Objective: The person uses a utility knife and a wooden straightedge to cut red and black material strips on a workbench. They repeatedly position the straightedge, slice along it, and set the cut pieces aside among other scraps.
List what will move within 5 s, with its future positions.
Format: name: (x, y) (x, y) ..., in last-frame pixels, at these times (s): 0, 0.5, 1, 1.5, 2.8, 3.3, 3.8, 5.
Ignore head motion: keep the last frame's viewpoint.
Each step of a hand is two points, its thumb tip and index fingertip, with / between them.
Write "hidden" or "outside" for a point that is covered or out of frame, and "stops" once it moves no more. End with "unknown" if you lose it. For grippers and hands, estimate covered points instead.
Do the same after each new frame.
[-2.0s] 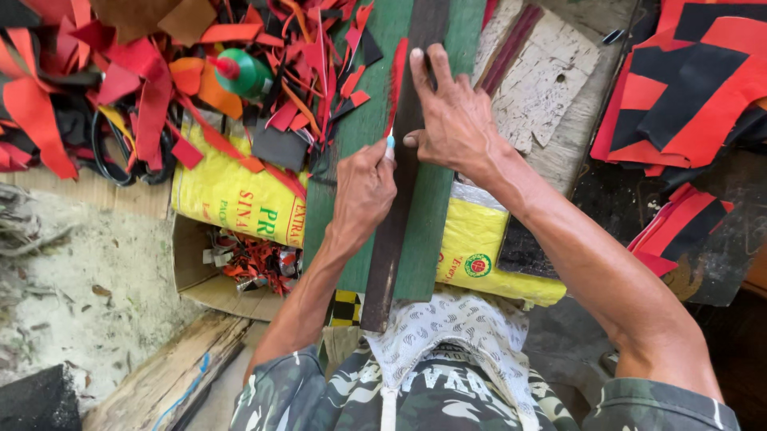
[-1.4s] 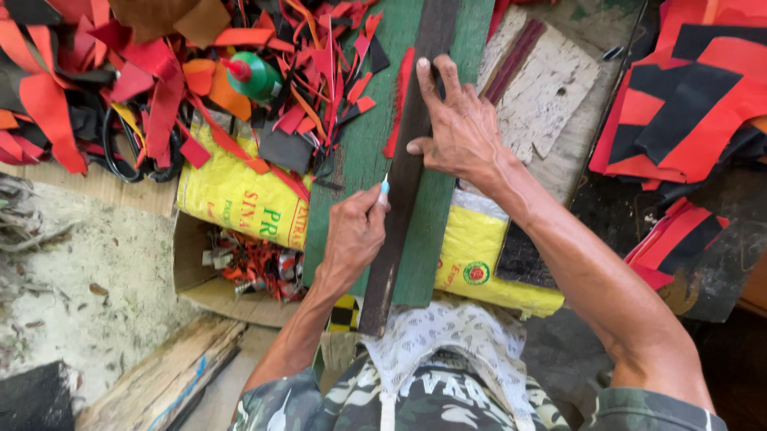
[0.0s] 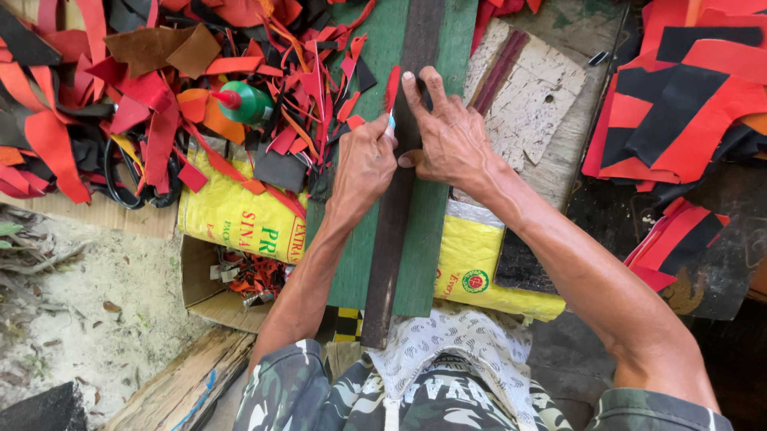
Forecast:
light blue utility knife: (391, 125) (384, 177) (381, 198) (376, 166) (377, 132) (368, 101) (388, 94) (363, 106)
thin red leather strip: (391, 98) (391, 98) (391, 98) (391, 98) (391, 98) (391, 98) (391, 98) (374, 113)
left hand: (384, 131)/(393, 128) (379, 186)/(385, 168) (375, 206)/(382, 187) (375, 172)/(380, 155) (383, 133)/(370, 141) (373, 113)/(373, 101) (388, 99)/(392, 90) (367, 112)/(361, 120)
right hand: (407, 168)/(409, 73) (405, 168)/(412, 75) (405, 160)/(413, 66) (398, 160)/(390, 78) (399, 162)/(408, 76) (398, 163)/(402, 77) (402, 162)/(405, 76) (404, 151)/(409, 69)

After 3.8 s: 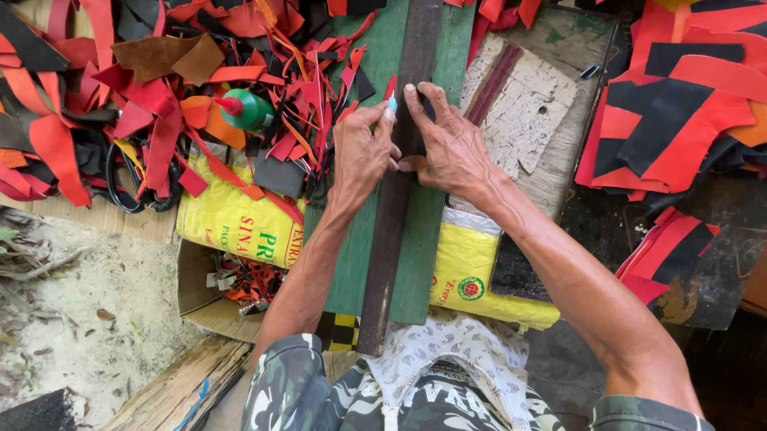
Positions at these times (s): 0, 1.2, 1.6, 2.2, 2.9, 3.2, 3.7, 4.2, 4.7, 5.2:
light blue utility knife: (392, 105) (367, 117) (318, 155) (283, 145) (396, 111) (397, 111) (391, 141) (385, 197) (327, 206) (423, 196)
long dark straightedge: (399, 165) (402, 168) (400, 172) (404, 178) (405, 173) (407, 172) (404, 173) (403, 182) (361, 183) (371, 179)
black leather piece with red edge band: (425, 114) (428, 108) (431, 111) (435, 119) (433, 111) (434, 111) (434, 111) (433, 122) (448, 123) (479, 180)
thin red leather strip: (389, 91) (388, 121) (376, 164) hidden hidden hidden hidden hidden hidden hidden
left hand: (393, 109)/(396, 101) (371, 122)/(365, 130) (336, 150)/(324, 164) (303, 136)/(293, 149) (394, 111)/(402, 116) (396, 109)/(401, 132) (393, 141)/(388, 145) (407, 221)/(374, 206) (347, 205)/(329, 199) (454, 206)/(449, 187)
right hand: (404, 171)/(409, 88) (406, 161)/(413, 81) (409, 156)/(419, 88) (411, 158)/(422, 93) (416, 157)/(415, 92) (415, 158)/(413, 93) (413, 154)/(411, 91) (430, 137)/(450, 101) (433, 139)/(436, 122) (484, 178)/(479, 162)

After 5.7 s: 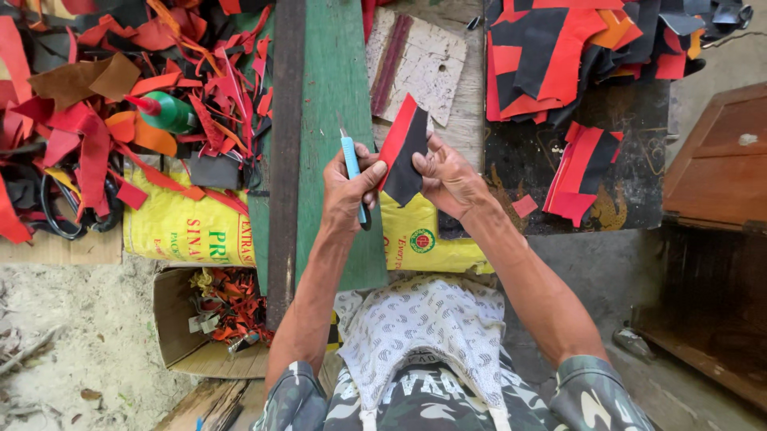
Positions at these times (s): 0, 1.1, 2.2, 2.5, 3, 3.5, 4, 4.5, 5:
light blue utility knife: (352, 165) (361, 158) (353, 146) (369, 147) (269, 194) (271, 193) (271, 198) (260, 209) (377, 107)
long dark straightedge: (285, 138) (285, 138) (285, 138) (285, 138) (279, 111) (275, 107) (280, 107) (279, 139) (279, 120)
black leather piece with red edge band: (403, 151) (413, 137) (406, 129) (476, 92) outside hidden hidden hidden hidden
red, orange and black leather patch: hidden hidden hidden hidden hidden outside outside outside (430, 109)
left hand: (382, 166)/(367, 157) (395, 161)/(374, 159) (393, 148)/(369, 149) (402, 146)/(385, 150) (282, 183)/(289, 187) (291, 207)/(264, 197) (292, 209)/(264, 204) (278, 207)/(259, 197) (402, 112)/(397, 110)
right hand: (417, 155)/(411, 129) (424, 142)/(424, 124) (413, 165)/(428, 125) (479, 119)/(493, 88) (642, 12)/outside outside outside outside (454, 107)/(459, 89)

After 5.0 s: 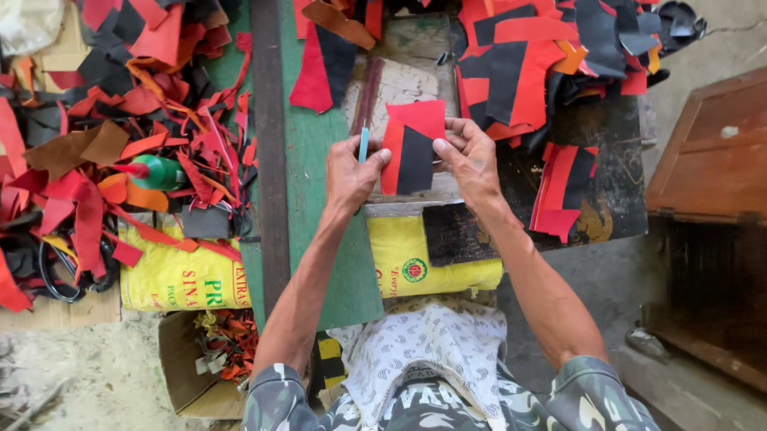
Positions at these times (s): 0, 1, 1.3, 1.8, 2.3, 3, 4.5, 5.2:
light blue utility knife: (363, 146) (380, 111) (383, 109) (383, 104) (379, 104) (376, 107) (271, 231) (266, 271)
red, orange and black leather patch: (412, 146) (417, 116) (419, 116) (419, 114) (417, 115) (413, 113) (411, 114) (395, 118)
red, black and brown leather patch: (326, 60) (326, 60) (326, 60) (326, 60) (326, 60) (326, 60) (326, 60) (323, 39)
left hand: (387, 149)/(383, 146) (394, 123)/(383, 123) (396, 119)/(387, 120) (397, 116)/(387, 119) (392, 113)/(385, 117) (386, 113)/(380, 115) (293, 229)/(273, 227) (295, 266)/(262, 272)
right hand: (437, 139)/(440, 121) (459, 157)/(453, 112) (460, 155)/(453, 110) (458, 156)/(444, 117) (459, 152)/(445, 117) (454, 153)/(443, 115) (411, 137)/(428, 128) (340, 42)/(365, 2)

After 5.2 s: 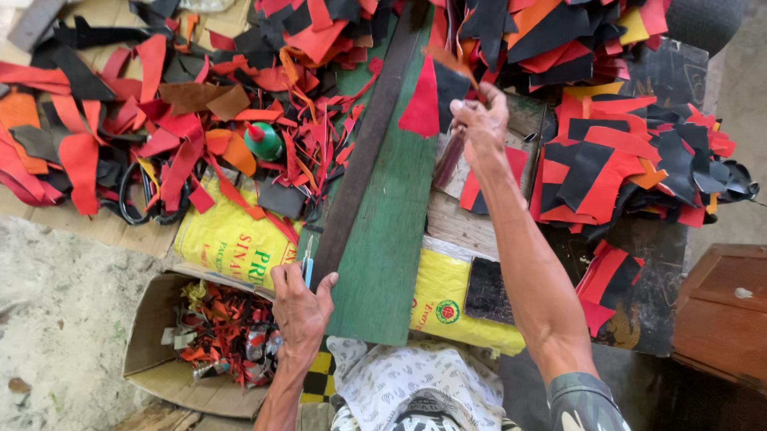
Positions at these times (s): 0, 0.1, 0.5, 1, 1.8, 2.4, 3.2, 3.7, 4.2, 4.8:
light blue utility knife: (308, 269) (307, 269) (314, 266) (302, 278) (242, 215) (275, 220) (265, 211) (277, 216) (267, 207) (280, 214)
long dark straightedge: (357, 180) (356, 180) (354, 182) (361, 198) stops
red, black and brown leather patch: (436, 93) (430, 70) hidden hidden hidden hidden hidden hidden hidden hidden
green bottle with red nozzle: (264, 141) (264, 141) (264, 141) (264, 141) (264, 141) (264, 141) (314, 163) (322, 178) (324, 177) (267, 129)
left hand: (335, 275)/(303, 269) (336, 275)/(303, 272) (334, 275)/(308, 265) (317, 271)/(301, 261) (241, 217)/(253, 224) (274, 227)/(273, 228) (263, 220)/(262, 213) (271, 221)/(271, 216) stops
right hand: (449, 101)/(479, 78) (449, 83)/(477, 54) (476, 156)/(483, 138) (478, 209)/(484, 188) (327, 196)/(301, 170) (318, 152)/(298, 117) (311, 189)/(281, 142) (327, 183)/(288, 159) (328, 183)/(290, 158) (259, 137)/(252, 93)

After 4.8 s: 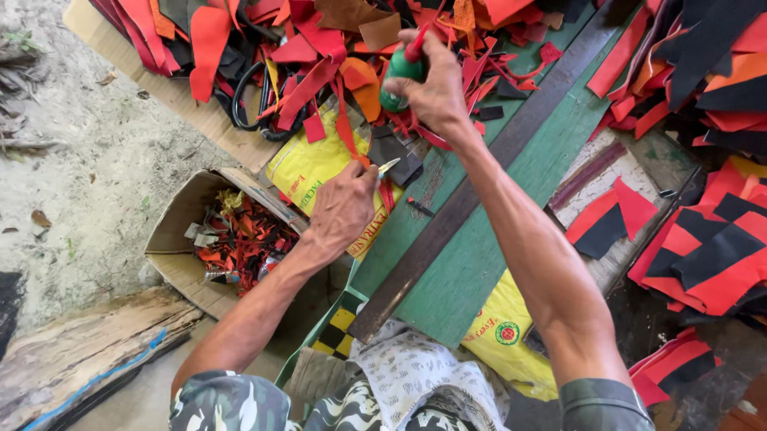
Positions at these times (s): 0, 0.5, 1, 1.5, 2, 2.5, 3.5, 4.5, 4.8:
light blue utility knife: (378, 172) (383, 177) (380, 178) (366, 190) (350, 231) (374, 279) (382, 282) (384, 299) (383, 294)
long dark straightedge: (476, 183) (476, 183) (476, 183) (476, 183) (476, 183) (475, 192) (471, 218) (472, 213) (471, 210)
red, orange and black leather patch: (609, 219) (609, 219) (609, 219) (609, 219) (609, 219) (598, 226) (535, 196) (504, 164) (505, 169)
left hand: (370, 180)/(370, 175) (360, 185)/(366, 172) (370, 187)/(371, 180) (358, 175)/(359, 189) (368, 232)/(353, 220) (396, 295)/(371, 274) (400, 292)/(400, 295) (405, 300)/(400, 306) (405, 296)/(400, 301)
right hand: (388, 83)/(403, 32) (427, 117)/(438, 94) (405, 189)/(428, 156) (422, 214)/(434, 199) (619, 254)/(647, 241) (601, 254)/(619, 249) (546, 219)/(551, 212) (514, 191)/(526, 178) (513, 198)/(526, 184)

